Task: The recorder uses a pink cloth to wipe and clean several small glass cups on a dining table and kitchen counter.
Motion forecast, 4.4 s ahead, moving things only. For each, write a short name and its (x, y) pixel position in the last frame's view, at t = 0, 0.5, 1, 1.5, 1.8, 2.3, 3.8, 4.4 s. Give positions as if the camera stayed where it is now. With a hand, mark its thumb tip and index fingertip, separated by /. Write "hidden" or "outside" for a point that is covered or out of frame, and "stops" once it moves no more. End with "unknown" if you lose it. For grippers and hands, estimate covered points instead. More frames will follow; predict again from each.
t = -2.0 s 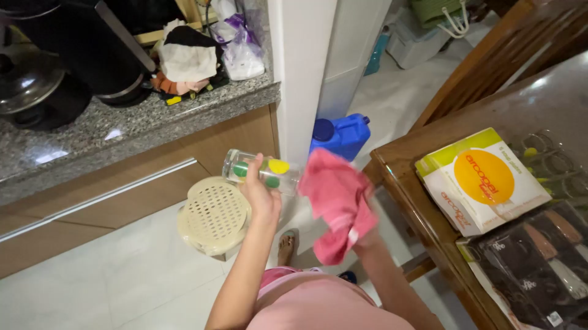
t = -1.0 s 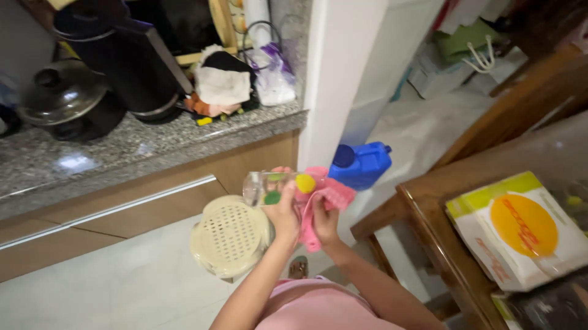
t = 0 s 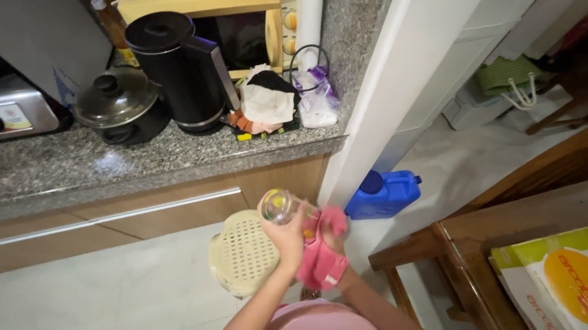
pink cloth: (322, 252) (351, 258) (344, 274) (331, 282) (350, 266) (351, 281) outside (471, 326)
glass with green and yellow dots: (287, 212) (327, 223) (329, 240) (342, 252) (355, 210) (364, 256) (406, 305) outside
left hand: (309, 208)/(280, 190) (338, 244)/(327, 200) (329, 262)/(347, 222) (329, 269)/(351, 235) (366, 236)/(337, 200) (356, 280)/(366, 238) (384, 316)/(397, 286) outside
right hand: (333, 214)/(321, 200) (331, 229)/(330, 209) (348, 225)/(331, 225) (346, 231)/(323, 224) (351, 234)/(335, 222) (357, 227)/(343, 220) (442, 293)/(423, 288) outside/(471, 302)

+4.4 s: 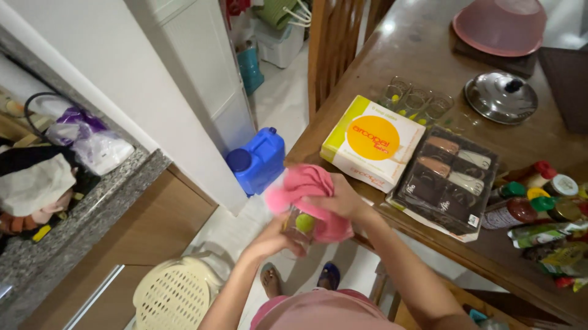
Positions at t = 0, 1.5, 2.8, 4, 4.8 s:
pink cloth: (308, 194) (308, 188) (232, 231) (264, 197) (370, 234)
glass with green and yellow dots: (302, 223) (295, 209) (194, 230) (247, 211) (420, 215)
left hand: (301, 253)/(311, 217) (309, 223)/(295, 201) (208, 220)/(172, 216) (246, 227)/(238, 198) (435, 226)/(442, 195)
right hand: (306, 200)/(300, 179) (300, 169)/(302, 161) (228, 218)/(224, 205) (262, 204)/(257, 192) (412, 219)/(404, 206)

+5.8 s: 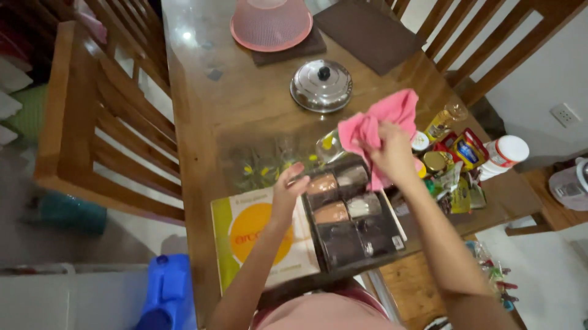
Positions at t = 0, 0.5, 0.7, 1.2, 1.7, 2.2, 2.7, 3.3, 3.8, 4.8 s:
pink cloth: (379, 126) (325, 119) (321, 124) (318, 128) (342, 113) (333, 134) (337, 125) (340, 128) (316, 129) (286, 273)
glass with green and yellow dots: (334, 145) (330, 130) (323, 132) (315, 136) (310, 133) stops
glass with small black dots: (285, 152) (285, 152) (285, 152) (285, 152) hidden hidden hidden hidden (283, 115) (298, 282)
left hand: (306, 178)/(299, 163) (292, 135)/(288, 131) (292, 132)/(289, 127) (296, 131)/(293, 125) (307, 123)/(306, 118) (312, 124)/(312, 123) (309, 146)/(295, 130) (297, 138)/(292, 129) (284, 120)/(266, 110) (315, 289)/(303, 266)
right hand: (357, 144)/(370, 142) (335, 124)/(330, 120) (330, 135)/(324, 129) (325, 138)/(318, 134) (343, 106)/(340, 100) (325, 123)/(333, 125) (331, 112)/(337, 112) (340, 114)/(346, 112) (326, 132)/(331, 116) (296, 272)/(278, 264)

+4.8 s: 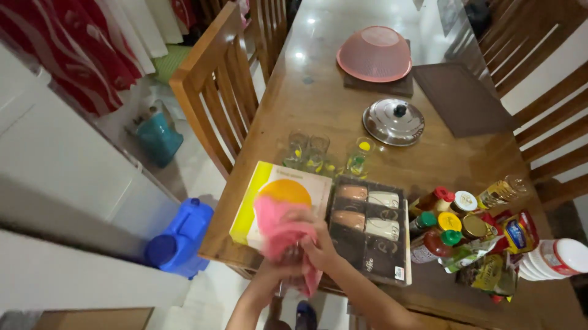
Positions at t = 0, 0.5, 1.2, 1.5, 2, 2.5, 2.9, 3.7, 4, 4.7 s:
pink cloth: (287, 234) (235, 300) outside outside outside outside outside outside outside outside
glass with small black dots: (290, 266) (250, 320) outside outside outside outside outside outside outside outside
left hand: (303, 269)/(302, 249) (224, 316)/(256, 309) outside outside outside outside outside outside outside outside
right hand: (295, 235)/(283, 225) (221, 278)/(215, 286) outside outside outside outside outside outside outside/(187, 323) outside

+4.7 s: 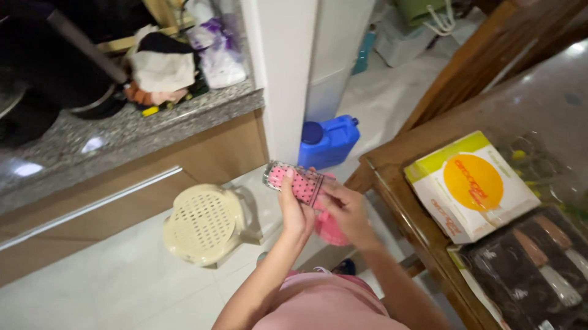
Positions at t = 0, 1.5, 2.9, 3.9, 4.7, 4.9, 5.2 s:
pink cloth: (320, 209) (320, 239) (334, 238) (324, 239) (331, 208) (323, 214) (313, 207)
glass with small black dots: (294, 182) (292, 196) (304, 199) (306, 190) (278, 179) (279, 188) (249, 190)
left hand: (287, 173)/(295, 170) (300, 194)/(295, 175) (304, 199)/(293, 170) (319, 188)/(308, 173) (287, 169)/(263, 165) (284, 176)/(267, 176) (242, 181)/(239, 179)
right hand: (320, 200)/(319, 183) (311, 237)/(304, 215) (318, 229)/(322, 212) (318, 222)/(315, 207) (345, 216)/(343, 202) (331, 209)/(327, 193) (336, 197)/(327, 193)

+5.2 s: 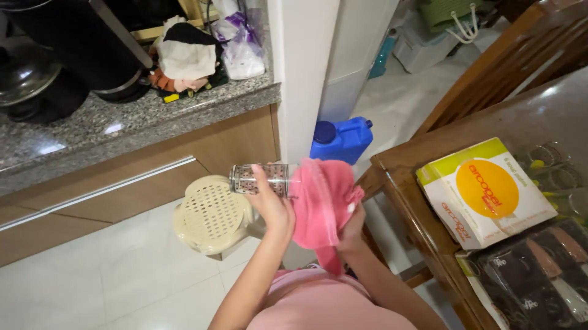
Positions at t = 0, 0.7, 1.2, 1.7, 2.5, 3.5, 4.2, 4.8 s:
pink cloth: (324, 204) (275, 199) (224, 249) (197, 226) (228, 286) (142, 288) (210, 265) (178, 255)
glass with small black dots: (264, 180) (219, 185) (191, 205) (140, 250) (186, 315) hidden (183, 289) (185, 269)
left hand: (258, 170)/(255, 168) (230, 175)/(224, 170) (212, 211)/(190, 191) (159, 225)/(131, 234) (203, 312)/(176, 298) (195, 283)/(169, 284) (185, 305)/(159, 298) (202, 279)/(183, 262)
right hand: (348, 195)/(339, 191) (280, 179)/(276, 171) (223, 187)/(207, 197) (188, 211)/(180, 213) (182, 268)/(184, 281) (175, 296)/(154, 293) (161, 277)/(167, 285) (154, 251)/(149, 238)

